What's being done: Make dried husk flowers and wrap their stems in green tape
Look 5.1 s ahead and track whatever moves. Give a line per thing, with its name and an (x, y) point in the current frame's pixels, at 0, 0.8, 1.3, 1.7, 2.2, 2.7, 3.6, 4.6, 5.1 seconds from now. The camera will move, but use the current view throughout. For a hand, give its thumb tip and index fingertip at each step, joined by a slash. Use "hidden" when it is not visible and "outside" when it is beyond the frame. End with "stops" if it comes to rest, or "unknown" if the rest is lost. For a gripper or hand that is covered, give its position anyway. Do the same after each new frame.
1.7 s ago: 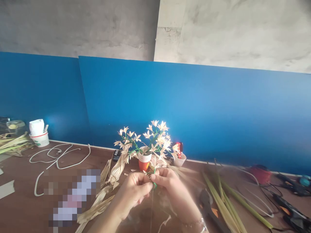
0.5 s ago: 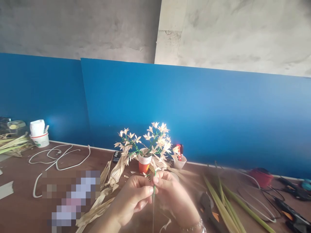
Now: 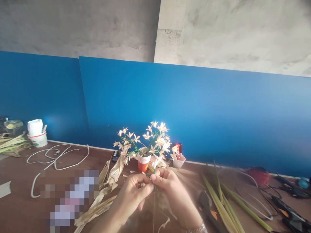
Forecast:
green tape: (154, 186) (155, 190) (154, 194) (153, 188) (152, 191) (152, 193) hidden (156, 194) (155, 191)
left hand: (156, 182)/(153, 191) (155, 187)/(152, 194) (155, 186)/(151, 196) (156, 183)/(149, 190) (152, 183)/(149, 194) (153, 187)/(149, 195) (156, 187)/(152, 194) (157, 188)/(157, 195) (156, 188)/(151, 198)

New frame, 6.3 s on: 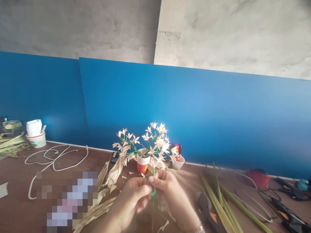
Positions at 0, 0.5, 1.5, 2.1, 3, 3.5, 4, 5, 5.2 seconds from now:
husk flower on long wire stem: (154, 181) (153, 180) (153, 181) (135, 169) (134, 168) (134, 167) (134, 167) (142, 173) (147, 173)
husk flower with short green stem: hidden hidden hidden hidden hidden (158, 189) (159, 180) (161, 161) (159, 161)
green tape: (153, 193) (152, 191) (153, 184) (147, 176) (145, 175) (143, 174) (143, 175) (147, 177) (148, 181)
left hand: (154, 187)/(152, 194) (153, 187)/(148, 194) (153, 188)/(150, 193) (135, 169)/(133, 174) (136, 167)/(133, 172) (135, 166)/(133, 171) (136, 167)/(134, 171) (143, 172)/(140, 176) (148, 176)/(146, 181)
right hand: (148, 177)/(155, 183) (152, 171)/(153, 182) (154, 172)/(158, 182) unknown

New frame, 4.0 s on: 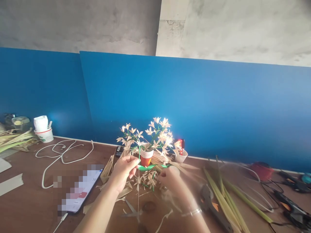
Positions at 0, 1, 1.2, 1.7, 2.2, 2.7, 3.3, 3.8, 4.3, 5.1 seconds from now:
husk flower on long wire stem: (139, 160) (146, 165) (151, 166) stops
husk flower with short green stem: (163, 172) (165, 154) (163, 154) (157, 155) stops
green tape: (147, 168) (152, 169) (153, 173) (153, 175) (154, 178) (153, 177) (155, 178) (156, 180) (156, 180) (154, 176)
left hand: (140, 160)/(138, 164) (147, 165)/(145, 169) (153, 169)/(151, 173) (154, 171)/(151, 176) stops

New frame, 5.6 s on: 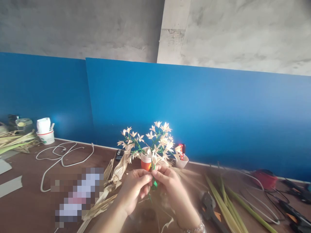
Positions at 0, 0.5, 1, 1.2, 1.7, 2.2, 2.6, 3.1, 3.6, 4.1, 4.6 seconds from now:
green tape: (155, 183) (156, 186) (157, 185) (154, 187) (153, 187) (155, 184) (156, 185) (156, 186) (155, 188) (152, 177) (149, 185)
left hand: (153, 175)/(152, 180) (155, 179)/(152, 185) (155, 178)/(153, 184) (156, 179)/(154, 184) (156, 180)/(154, 185) (157, 181)/(153, 186) (155, 181)/(152, 185) (156, 183)/(154, 188) (155, 182)/(154, 187) (153, 181)/(155, 189) (152, 183)/(153, 188)
right hand: (153, 170)/(153, 175) (154, 174)/(155, 179) (155, 173)/(156, 181) (154, 174)/(156, 180) (154, 174)/(157, 180) (152, 173)/(156, 179) (154, 172)/(156, 179) (154, 173)/(158, 182) (155, 172)/(158, 180) (151, 171)/(155, 180) (149, 172)/(153, 181)

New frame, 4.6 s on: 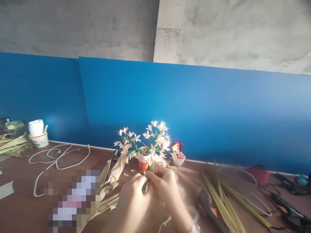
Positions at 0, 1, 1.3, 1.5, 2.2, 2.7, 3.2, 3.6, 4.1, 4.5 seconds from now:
husk flower with short green stem: (152, 160) (155, 160) (153, 158) (151, 158) (153, 159) (156, 160) (155, 160) (151, 159) (154, 158) (159, 157)
green tape: (146, 185) (151, 187) (151, 182) (147, 174) (149, 188) (150, 190) (149, 190) (152, 185) (152, 188) (152, 180)
left hand: (149, 183)/(150, 187) (153, 182)/(151, 189) (152, 178)/(150, 186) (148, 176)/(150, 182) (152, 179)/(149, 186) (154, 182)/(150, 188) (153, 182)/(149, 189) (152, 181)/(153, 188) (152, 182)/(151, 187) (157, 182)/(153, 180)
right hand: (146, 172)/(150, 180) (154, 178)/(154, 181) (149, 175)/(152, 178) (147, 171)/(150, 177) (152, 171)/(150, 179) (154, 176)/(153, 180) (151, 176)/(153, 181) (148, 175)/(151, 179) (153, 174)/(155, 180) (155, 172)/(156, 179)

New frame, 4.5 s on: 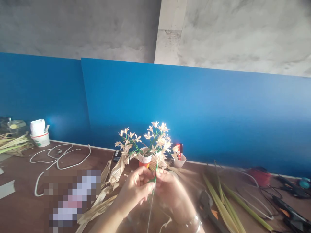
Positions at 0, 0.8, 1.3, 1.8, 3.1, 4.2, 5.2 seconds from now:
green tape: (153, 181) (160, 184) (155, 184) (151, 199) (148, 198) (149, 207) (150, 206)
left hand: (158, 183)/(153, 181) (144, 170)/(143, 173) (156, 177)/(152, 175) (152, 184)/(153, 178) unknown
right hand: (156, 173)/(156, 180) (157, 164)/(159, 170) (154, 167)/(156, 174) (159, 170)/(163, 177) (161, 172)/(161, 174) (154, 178)/(157, 178) (153, 171)/(155, 181)

